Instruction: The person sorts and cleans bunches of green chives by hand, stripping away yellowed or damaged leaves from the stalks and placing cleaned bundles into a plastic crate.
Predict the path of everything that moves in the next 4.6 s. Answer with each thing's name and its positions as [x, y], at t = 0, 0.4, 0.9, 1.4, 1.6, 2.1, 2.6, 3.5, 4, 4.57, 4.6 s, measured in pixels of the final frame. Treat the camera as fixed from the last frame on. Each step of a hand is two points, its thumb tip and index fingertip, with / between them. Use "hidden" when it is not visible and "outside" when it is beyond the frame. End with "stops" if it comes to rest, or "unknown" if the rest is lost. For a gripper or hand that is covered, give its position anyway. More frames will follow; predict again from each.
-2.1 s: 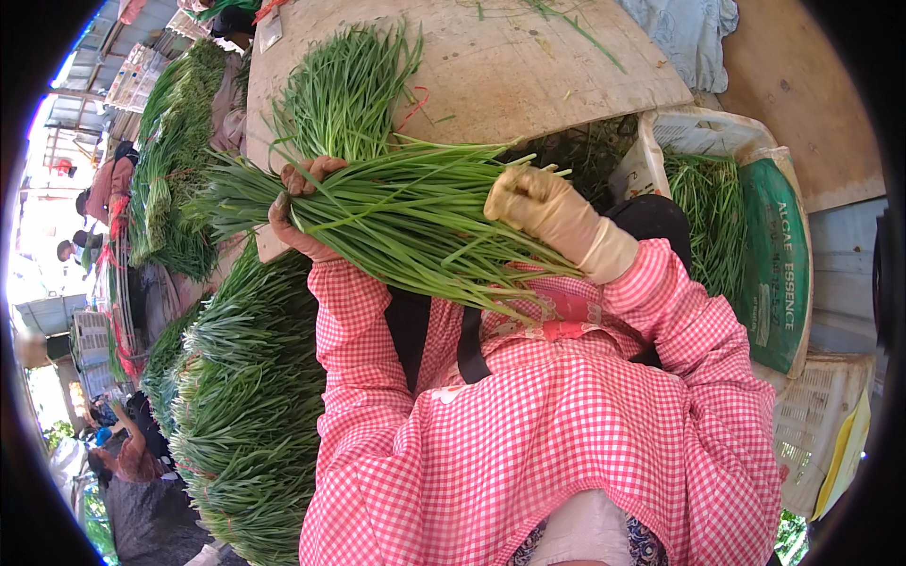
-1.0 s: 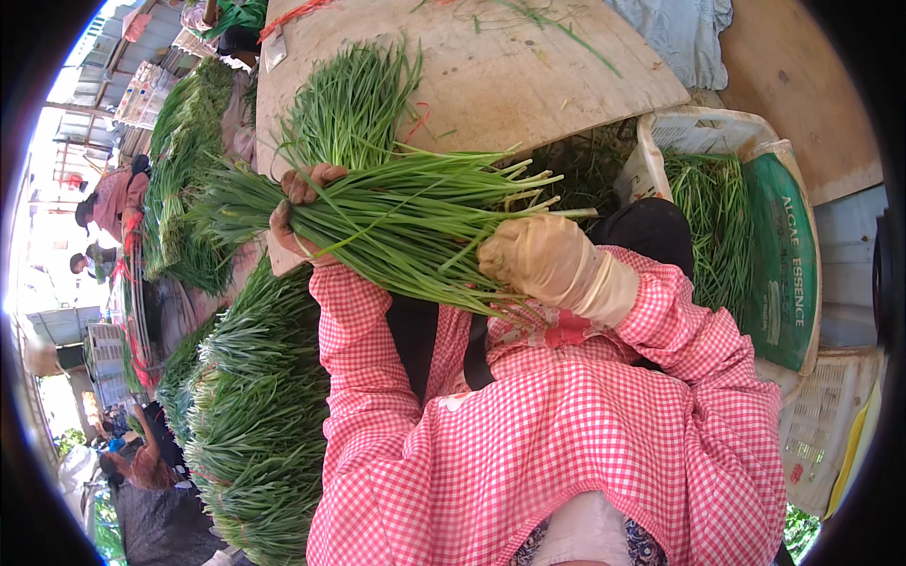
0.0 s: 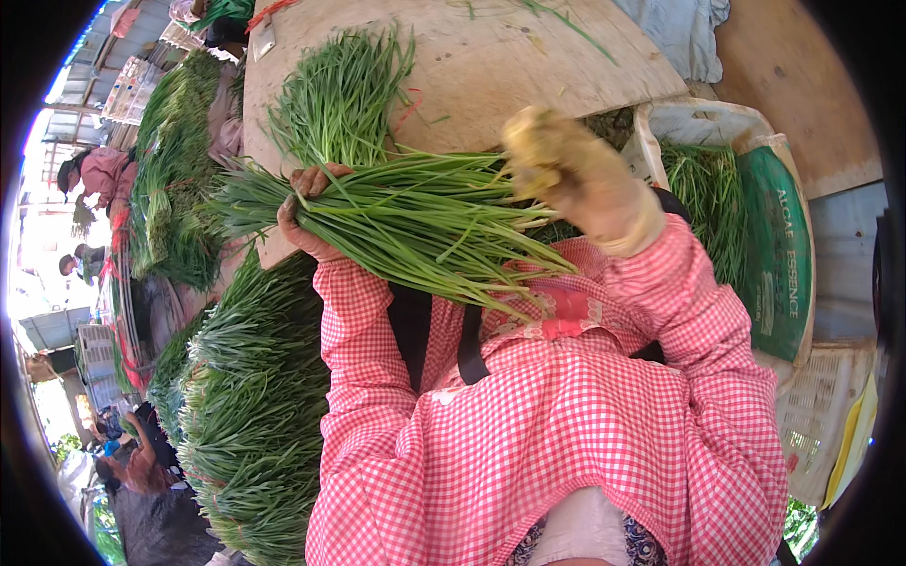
bunch of long green chives: [396, 219] [383, 213] [385, 212] [382, 210] [395, 207] [392, 201] [430, 152] [507, 96] [508, 93] [499, 97] [500, 97]
left hand: [291, 202]/[298, 189] [298, 178]/[306, 165] [251, 204]/[259, 193] [231, 200]/[238, 187] [238, 179]/[248, 167] [232, 166]/[242, 150] [376, 50]/[386, 53] [461, 195]/[452, 185] [500, 178]/[514, 176] [496, 163]/[518, 168] [496, 164]/[517, 169]
right hand: [540, 136]/[521, 139] [437, 197]/[428, 159] [652, 87]/[637, 107] [579, 150]/[581, 98] [518, 151]/[517, 128] [636, 152]/[639, 142] [606, 229]/[566, 170] [586, 187]/[599, 180] [540, 179]/[551, 180] [522, 171]/[532, 140] [516, 176]/[529, 140]

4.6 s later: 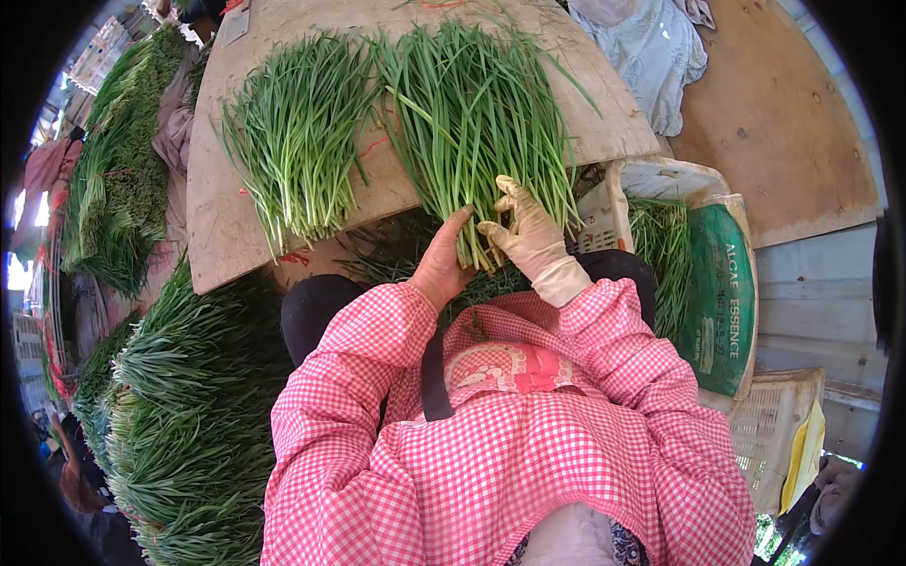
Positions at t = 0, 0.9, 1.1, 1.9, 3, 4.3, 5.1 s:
bunch of long green chives: [477, 134] [475, 137] [475, 139] [479, 140] [481, 145] [446, 165] [441, 154]
left hand: [463, 206]/[483, 213] [479, 218]/[489, 221] [482, 217]/[493, 221] [470, 218]/[481, 218] [462, 219]/[481, 224] [455, 230]/[477, 223] [448, 224]/[473, 224]
right hand: [485, 222]/[502, 186] [482, 270]/[485, 263] [484, 362]/[488, 350] [493, 277]/[500, 287] [499, 251]/[490, 238] [490, 293]/[507, 287] [464, 240]/[468, 227]

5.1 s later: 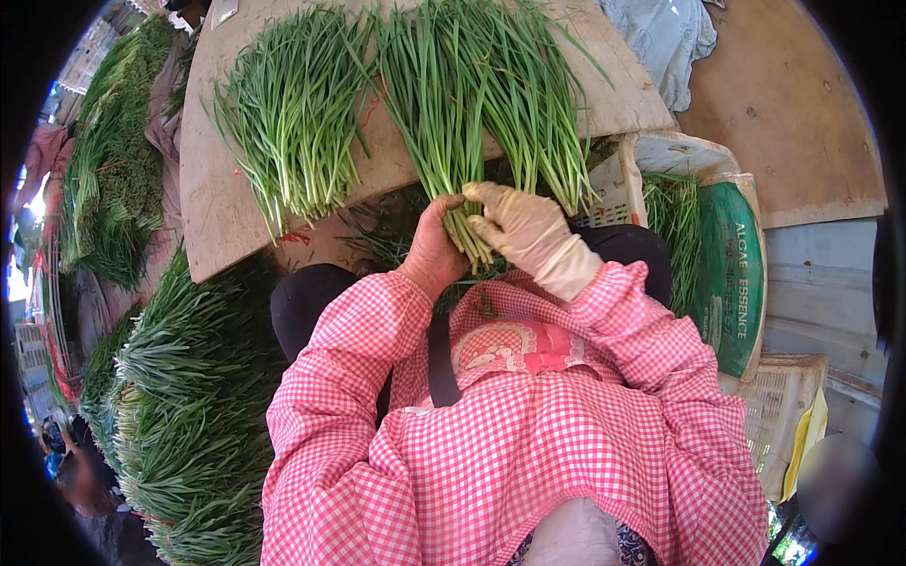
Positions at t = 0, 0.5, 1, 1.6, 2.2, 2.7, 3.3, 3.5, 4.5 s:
bunch of long green chives: [446, 125] [443, 122] [439, 121] [441, 117] [442, 117] [438, 119] [452, 113] [445, 110] [458, 102]
left hand: [455, 197]/[481, 197] [454, 198]/[483, 192] [475, 203]/[481, 197] [467, 200]/[484, 194] [471, 202]/[489, 196] [473, 194]/[481, 192] [465, 187]/[486, 193] [462, 184]/[484, 191] [459, 220]/[487, 210]
right hand: [473, 214]/[477, 200] [504, 307]/[497, 309] [467, 137]/[476, 114] [459, 104]/[463, 93] [547, 4]/[527, 13] [537, 232]/[553, 219] [528, 183]/[511, 198] [548, 176]/[527, 194] [499, 125]/[480, 124]

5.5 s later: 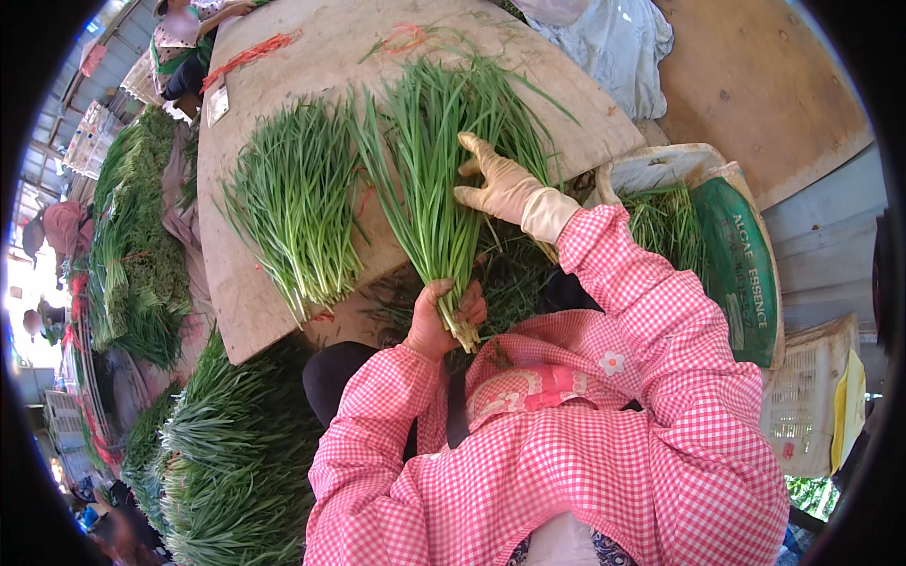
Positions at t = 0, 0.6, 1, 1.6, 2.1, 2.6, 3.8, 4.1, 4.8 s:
left hand: [448, 278]/[478, 260] [440, 272]/[479, 259] [448, 277]/[487, 260] [434, 267]/[467, 253] [448, 262]/[465, 252] [460, 263]/[467, 258] [464, 258]/[484, 247] [462, 263]/[485, 256] [448, 261]/[477, 249]
right hand: [464, 193]/[466, 137] [491, 123]/[479, 113] [469, 187]/[474, 174] [572, 120]/[567, 120] [493, 231]/[494, 253] [536, 249]/[539, 247] [527, 202]/[534, 186] [481, 210]/[488, 216] [530, 244]/[524, 239]

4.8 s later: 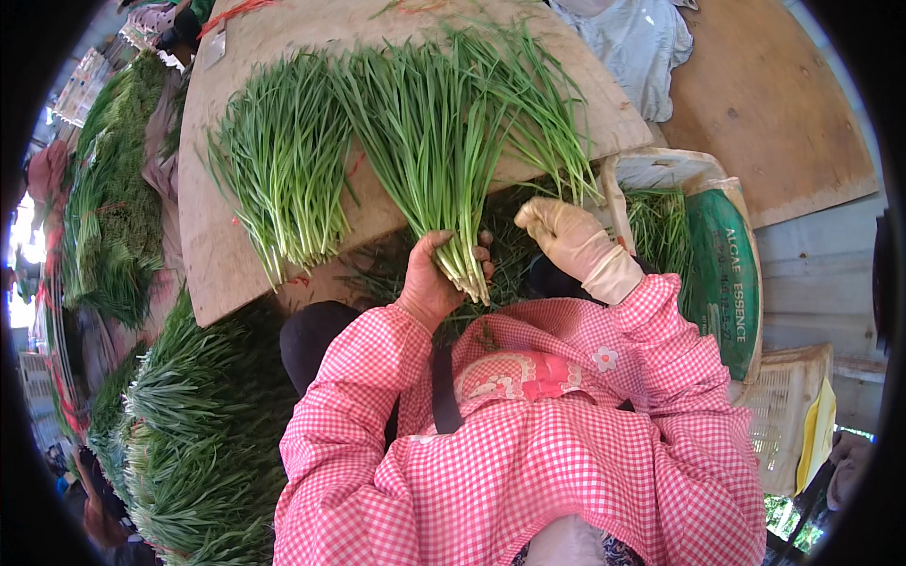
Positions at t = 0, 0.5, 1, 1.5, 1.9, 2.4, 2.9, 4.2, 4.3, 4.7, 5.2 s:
left hand: [444, 232]/[475, 223] [443, 236]/[477, 234] [448, 234]/[484, 224] [465, 237]/[483, 229] [464, 231]/[478, 218] [465, 233]/[479, 220] [468, 234]/[480, 219] [473, 234]/[479, 232] stops
right hand: [532, 226]/[526, 219] [479, 221]/[482, 212] [569, 131]/[567, 126] [479, 296]/[481, 272] [536, 338]/[525, 320] [563, 201]/[575, 190] [556, 181]/[569, 179] [499, 303]/[524, 296] [504, 285]/[512, 287] [488, 273]/[504, 285] [611, 171]/[594, 176]

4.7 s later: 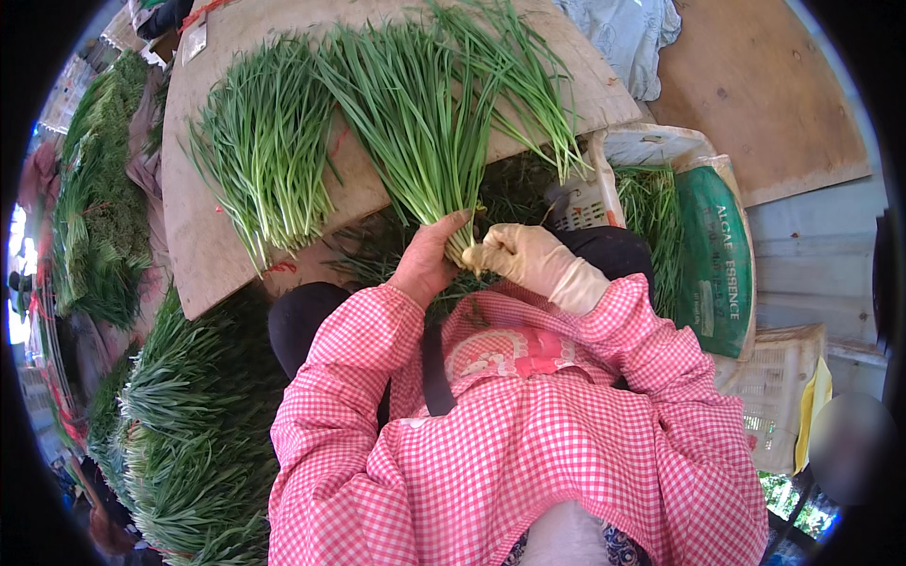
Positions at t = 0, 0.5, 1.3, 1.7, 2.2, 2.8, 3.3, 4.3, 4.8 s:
left hand: [464, 210]/[472, 207] [462, 212]/[469, 211] [452, 208]/[463, 197] [453, 210]/[463, 201] [450, 207]/[466, 198] [449, 209]/[459, 203] [449, 211]/[461, 202] [453, 221]/[477, 214] [423, 235]/[448, 223]
right hand: [477, 249]/[493, 261] [600, 135]/[583, 142] [547, 164]/[553, 156] [545, 163]/[556, 166] [538, 269]/[545, 262] [538, 248]/[538, 239] [542, 164]/[550, 179] [464, 236]/[466, 279] [474, 210]/[461, 229]

